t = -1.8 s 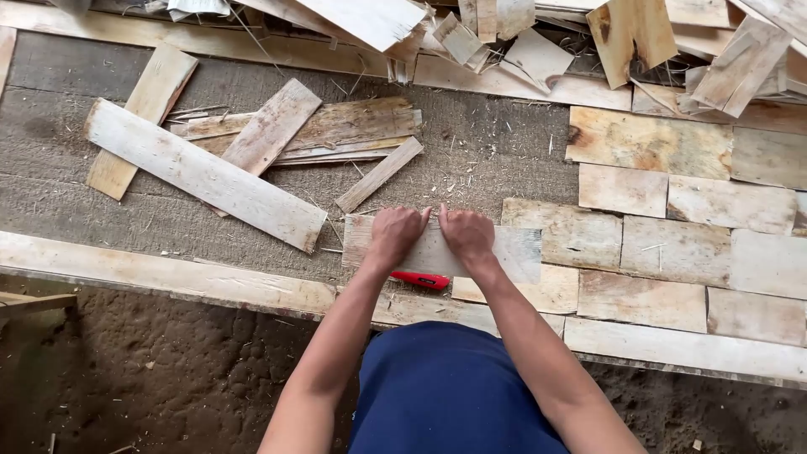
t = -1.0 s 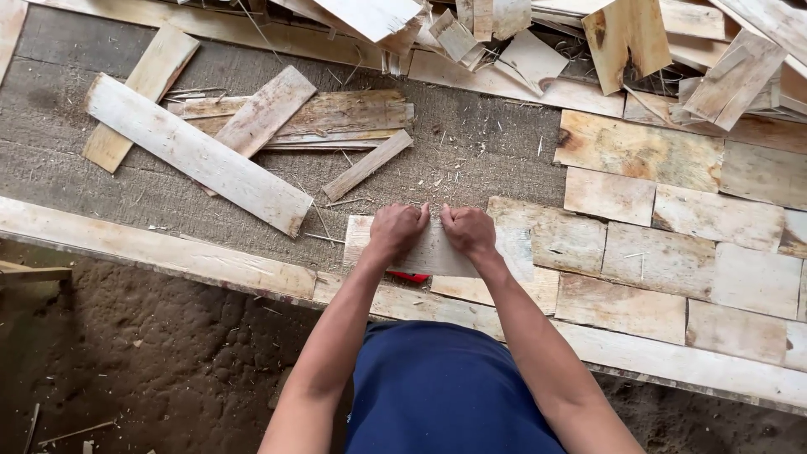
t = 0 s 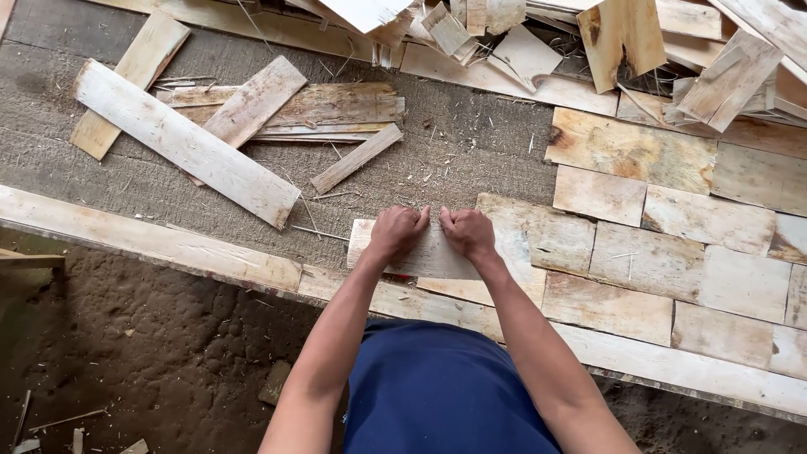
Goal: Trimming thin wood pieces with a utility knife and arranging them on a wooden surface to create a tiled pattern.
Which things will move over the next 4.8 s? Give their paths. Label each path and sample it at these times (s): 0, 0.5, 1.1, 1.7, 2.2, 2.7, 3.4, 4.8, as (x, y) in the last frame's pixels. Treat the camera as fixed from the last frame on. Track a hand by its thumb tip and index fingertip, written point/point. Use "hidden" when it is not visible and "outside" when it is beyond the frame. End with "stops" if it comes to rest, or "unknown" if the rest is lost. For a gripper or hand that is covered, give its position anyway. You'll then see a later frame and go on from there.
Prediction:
short pale veneer piece: (440, 250) (471, 247) (470, 247) (452, 240) (444, 244) (431, 250) (450, 212) outside
small tan veneer offcut: hidden (386, 242) (393, 178) (394, 160) (394, 160) (394, 160) (394, 160) hidden
left hand: (429, 214)/(412, 233) (406, 196)/(398, 225) (371, 177)/(356, 168) (426, 198)/(427, 195) (412, 196)/(416, 195) (399, 205)/(399, 203) (391, 183)/(375, 183) (358, 171)/(345, 149)
right hand: (440, 212)/(453, 236) (444, 197)/(453, 226) (452, 191)/(459, 220) (448, 200)/(446, 201) (454, 197)/(453, 195) (440, 240)/(438, 234) (465, 206)/(469, 193) (505, 24)/(507, 37)

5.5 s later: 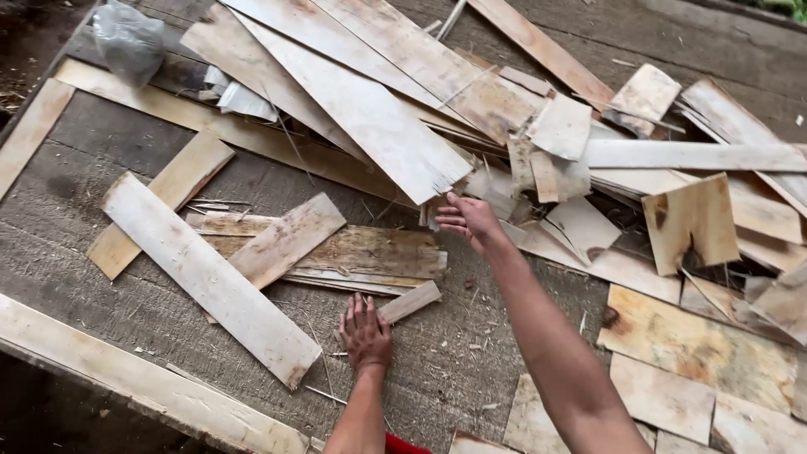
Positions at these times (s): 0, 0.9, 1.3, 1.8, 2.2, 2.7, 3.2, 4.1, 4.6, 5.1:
red utility knife: (401, 446) (401, 446) (401, 446) (401, 446) (401, 446) (401, 446) (393, 425) (492, 419) (477, 416) (476, 397)
narrow wooden guide strip: (396, 309) (396, 309) (379, 302) (355, 294) (333, 284) (313, 210) (334, 284) (286, 293) (348, 306) (383, 332)
long wide pale veneer sheet: (353, 106) (363, 193) (401, 246) (408, 277) (392, 285) (385, 219) (345, 319) (265, 329) (257, 358) (257, 352)
left hand: (383, 317)/(370, 297) (379, 311)/(375, 292) (387, 311)/(384, 294) (357, 312)/(364, 324) (369, 302)/(355, 293) (327, 260)/(323, 253) (280, 300)/(308, 286) (252, 298)/(264, 294) (323, 336)/(327, 332) (360, 365)/(369, 358)
right hand: (449, 197)/(445, 201) (436, 335)/(446, 333) (486, 412)/(489, 396) (492, 444)/(498, 435) outside/(459, 439) (420, 428)/(441, 407) (398, 442)/(400, 425) (481, 411)/(486, 406) (456, 398)/(473, 391) (457, 372)/(468, 375)

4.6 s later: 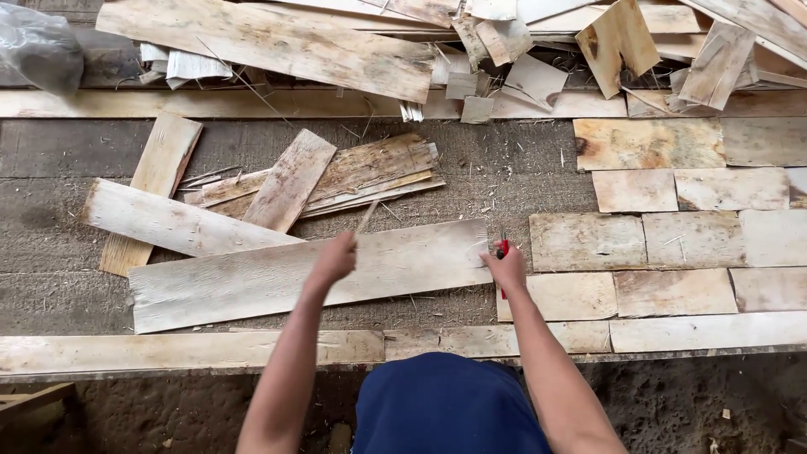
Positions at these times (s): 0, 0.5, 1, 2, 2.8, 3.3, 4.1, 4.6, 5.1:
red utility knife: (504, 262) (498, 251) (502, 240) (516, 194) (446, 286) (479, 293) (484, 294) stops
narrow wooden guide strip: (363, 223) (401, 233) (413, 246) (416, 249) (420, 250) (450, 259) (454, 257) stops
left hand: (353, 255)/(354, 251) (394, 264)/(398, 258) (404, 282)/(397, 255) (393, 269)/(401, 257) (413, 267)/(412, 262) (452, 283)/(453, 245) (460, 281)/(452, 240) (462, 277)/(454, 240) (461, 280)/(462, 244)
right hand: (483, 256)/(493, 247) (475, 238)/(484, 240) (488, 234)/(491, 236) (507, 177)/(504, 190) (426, 282)/(432, 278) (459, 290)/(463, 285) (467, 296)/(471, 293) stops

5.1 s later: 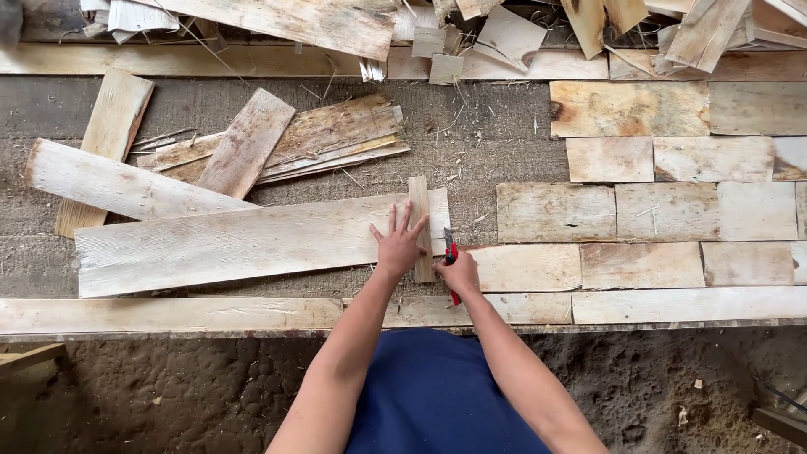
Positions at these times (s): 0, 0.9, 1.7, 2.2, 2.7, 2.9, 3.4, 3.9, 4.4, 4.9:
red utility knife: (451, 266) (452, 267) (454, 267) (454, 267) (443, 221) (436, 208) (433, 223) (440, 277) (439, 214) (429, 204)
right hand: (432, 268)/(441, 267) (436, 268)/(443, 266) (437, 269)/(444, 265) (437, 266)/(444, 264) (436, 228)/(440, 233) (431, 216)/(436, 220) (429, 242)/(433, 237) (440, 294)/(442, 289) (431, 230)/(442, 222) (418, 217)/(429, 218)

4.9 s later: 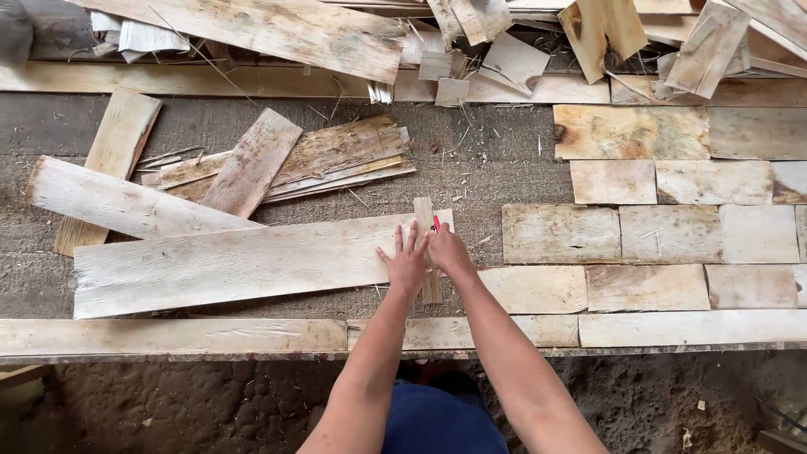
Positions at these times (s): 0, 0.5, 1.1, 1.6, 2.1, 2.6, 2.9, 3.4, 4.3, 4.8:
red utility knife: (438, 227) (441, 261) (450, 298) (446, 244) (439, 226) (439, 227) (439, 228) (444, 277) (446, 237) (436, 230)
right hand: (427, 240)/(437, 241) (434, 268)/(443, 274) (443, 305)/(449, 312) (442, 255)/(448, 256) (432, 239)/(439, 244) (434, 238)/(440, 243) (428, 244)/(436, 251) (438, 287)/(444, 296) (438, 249)/(447, 241) (426, 240)/(436, 219)

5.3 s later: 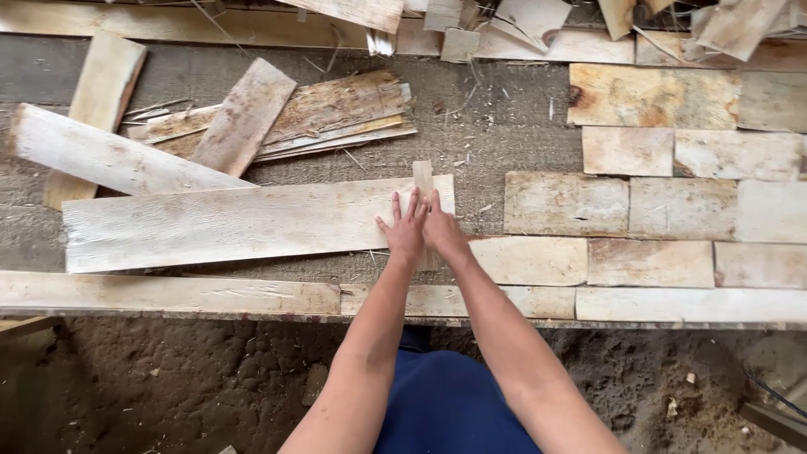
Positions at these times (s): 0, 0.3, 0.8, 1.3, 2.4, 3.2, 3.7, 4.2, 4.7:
red utility knife: (437, 220) (439, 237) (442, 266) (453, 251) (439, 190) (443, 250) (446, 260) (447, 201) (440, 190)
right hand: (423, 221)/(430, 192) (433, 251)/(437, 224) (439, 275)/(443, 251) (449, 259)/(453, 276) (428, 198)/(429, 217) (439, 251)/(436, 269) (444, 264)/(440, 284) (440, 207)/(440, 226) (434, 193)/(430, 216)

